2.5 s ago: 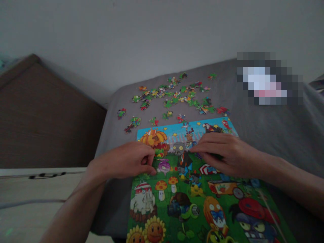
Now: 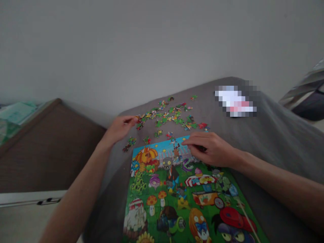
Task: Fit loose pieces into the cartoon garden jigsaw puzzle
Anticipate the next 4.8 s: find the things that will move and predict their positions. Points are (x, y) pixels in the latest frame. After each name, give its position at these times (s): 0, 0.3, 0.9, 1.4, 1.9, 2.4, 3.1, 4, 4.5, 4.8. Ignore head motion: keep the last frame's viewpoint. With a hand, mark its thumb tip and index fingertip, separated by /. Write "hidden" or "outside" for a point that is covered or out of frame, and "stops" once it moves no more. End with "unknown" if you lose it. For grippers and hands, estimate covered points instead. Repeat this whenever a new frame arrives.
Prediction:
orange puzzle piece: (136, 119) (150, 155) (154, 158) (155, 163) stops
green patterned puzzle piece: hidden hidden hidden hidden (170, 107) (170, 107) (155, 132) (154, 139) stops
left hand: (139, 120)/(140, 123) (153, 157)/(154, 159) (155, 159)/(153, 161) (155, 120)/(157, 120) (172, 111)/(175, 106) (172, 111)/(173, 106) (154, 134)/(159, 125) (142, 134)/(145, 127) (158, 125)/(154, 118) (158, 132)/(157, 127)
right hand: (190, 146)/(183, 149) (190, 148)/(181, 150) (188, 152)/(178, 154) (189, 146)/(180, 147) (193, 144)/(184, 144) (192, 146)/(183, 146) (194, 146)/(185, 148) stops

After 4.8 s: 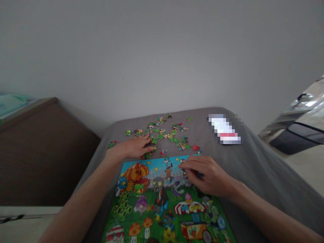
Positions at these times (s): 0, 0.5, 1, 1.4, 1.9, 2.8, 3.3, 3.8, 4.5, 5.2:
left hand: (153, 148)/(153, 142) (125, 132)/(131, 128) (117, 147)/(120, 140) (129, 136)/(130, 132) (128, 130)/(128, 128) (130, 131)/(130, 129) (131, 130)/(131, 130) stops
right hand: (188, 171)/(179, 171) (191, 164)/(183, 165) (192, 159)/(186, 159) (194, 157)/(187, 156) (194, 157)/(187, 157) (191, 158)/(184, 158) (187, 159)/(181, 160) (189, 155)/(182, 155) (200, 145)/(195, 139) (183, 150)/(179, 146)

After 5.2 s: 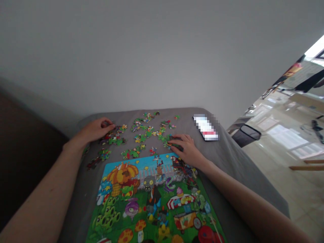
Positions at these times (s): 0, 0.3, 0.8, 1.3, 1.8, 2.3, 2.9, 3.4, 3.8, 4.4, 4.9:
dark green puzzle piece: hidden hidden hidden hidden hidden hidden hidden hidden (174, 142) (176, 143) (174, 156)
left hand: (115, 126)/(112, 126) (115, 126)/(112, 126) (115, 126)/(112, 126) (115, 127)/(112, 127) (115, 128)/(113, 127) (115, 128)/(113, 126) (115, 128)/(113, 127) (142, 132)/(143, 128) (158, 154)/(162, 148) (157, 155)/(161, 152) (159, 164)/(162, 149)
right hand: (172, 147)/(168, 143) (175, 148)/(167, 146) (175, 148)/(168, 145) (176, 149)/(168, 146) (176, 149)/(168, 146) (176, 149)/(168, 146) (176, 149)/(168, 146) (177, 149)/(169, 146) (180, 146)/(172, 140) (180, 146)/(173, 140) (175, 161)/(172, 158)

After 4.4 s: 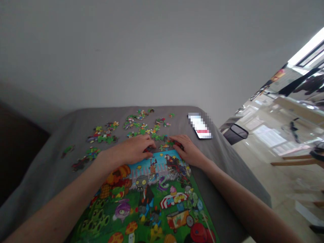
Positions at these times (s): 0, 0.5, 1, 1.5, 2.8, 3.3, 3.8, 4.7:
dark green puzzle piece: (170, 142) (168, 155) outside outside stops
red and green puzzle piece: (118, 154) (118, 154) (118, 154) (118, 154) (118, 154) (117, 151) (172, 187) (195, 221)
left hand: (150, 155)/(154, 151) (151, 163)/(155, 149) (143, 221)/(155, 183) (100, 148)/(107, 141) unknown
right hand: (174, 146)/(166, 139) (169, 161)/(165, 157) outside (171, 154)/(169, 143) (170, 156)/(162, 153) (171, 157)/(164, 155) (169, 154)/(162, 153) (169, 153)/(162, 154)

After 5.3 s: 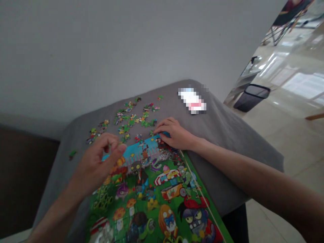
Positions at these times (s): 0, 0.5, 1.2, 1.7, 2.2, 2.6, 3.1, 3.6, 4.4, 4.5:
left hand: (123, 146)/(115, 156) (86, 146)/(87, 148) (90, 148)/(92, 149) (106, 151)/(109, 150) (103, 151)/(107, 150) (104, 152)/(108, 150) (105, 152)/(110, 151) (117, 154)/(120, 152) (111, 155)/(117, 152) (111, 155)/(116, 152)
right hand: (160, 134)/(153, 135) (178, 181)/(149, 139) (182, 168)/(157, 133) (166, 136)/(158, 135) (167, 135)/(160, 135) (166, 137)/(160, 137) (165, 138)/(158, 137) (153, 124)/(152, 120) (144, 122)/(144, 119) (143, 123)/(144, 121)

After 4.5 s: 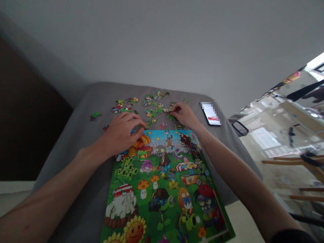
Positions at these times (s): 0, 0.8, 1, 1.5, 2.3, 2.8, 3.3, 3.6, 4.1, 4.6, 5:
dark red and black puzzle piece: (106, 128) (106, 128) (106, 128) (106, 128) (109, 125) (195, 143) (198, 142) (196, 144) (198, 142) (198, 147) (200, 146)
left hand: (144, 129)/(145, 129) (144, 131)/(145, 131) (125, 116)/(128, 117) (99, 112)/(106, 111) (107, 129)/(103, 124) (183, 143)/(182, 138) (153, 137)/(158, 133) (150, 136)/(157, 134) (149, 138)/(156, 136) stops
right hand: (171, 114)/(172, 113) (205, 228)/(210, 235) unknown

